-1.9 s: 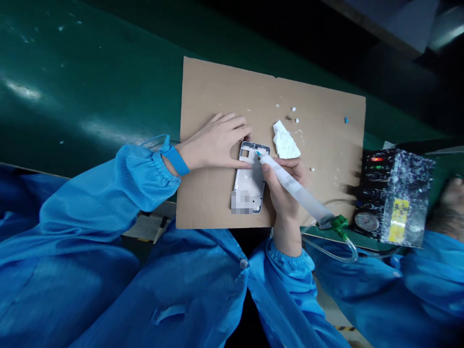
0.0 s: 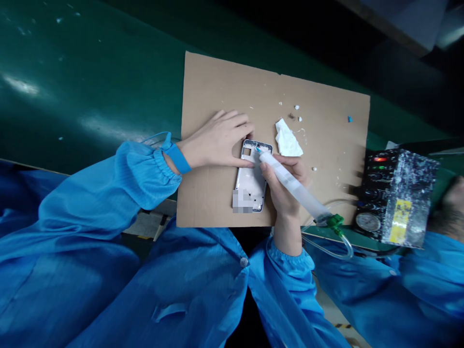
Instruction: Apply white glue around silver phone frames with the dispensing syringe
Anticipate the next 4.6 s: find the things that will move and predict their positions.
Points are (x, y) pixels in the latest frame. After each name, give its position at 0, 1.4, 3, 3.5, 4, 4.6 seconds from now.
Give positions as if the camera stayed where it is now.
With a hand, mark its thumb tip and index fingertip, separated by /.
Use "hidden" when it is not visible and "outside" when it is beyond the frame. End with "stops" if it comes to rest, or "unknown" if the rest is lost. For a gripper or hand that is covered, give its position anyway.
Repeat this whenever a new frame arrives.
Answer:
silver phone frame: (252, 176) (250, 175) hidden hidden (401, 158) outside
white glue syringe with green cap: (297, 189) (292, 185) (321, 220) (323, 222) (330, 241) (363, 316)
right hand: (262, 165)/(272, 160) (261, 164)/(271, 157) (319, 199)/(317, 191) (324, 202)/(318, 193) (344, 212)/(347, 205) (372, 275)/(395, 280)

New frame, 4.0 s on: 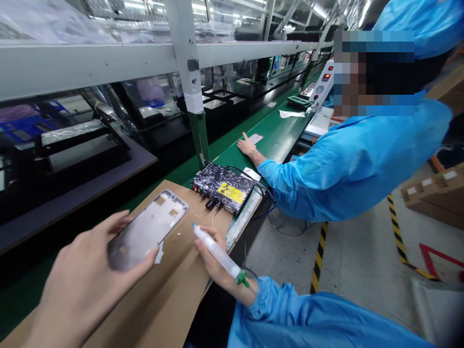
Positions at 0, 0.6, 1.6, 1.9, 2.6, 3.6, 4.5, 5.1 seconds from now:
silver phone frame: (147, 230) (217, 165) (228, 170) (228, 174) stops
white glue syringe with green cap: (220, 254) (276, 255) (278, 258) (277, 258) (264, 262) (190, 243) (190, 248) (190, 249)
left hand: (152, 245)/(131, 218) (220, 173)/(210, 156) (232, 175)/(222, 161) (233, 179)/(221, 163) (181, 283)/(164, 265) (152, 326)/(138, 306) (152, 329)/(130, 306) (147, 331)/(130, 309)
right hand: (196, 242)/(200, 231) (252, 231)/(255, 219) (256, 237)/(253, 222) (257, 237)/(251, 224) (237, 243)/(238, 235) (173, 243)/(174, 235) (175, 247)/(174, 238) (173, 248)/(174, 239)

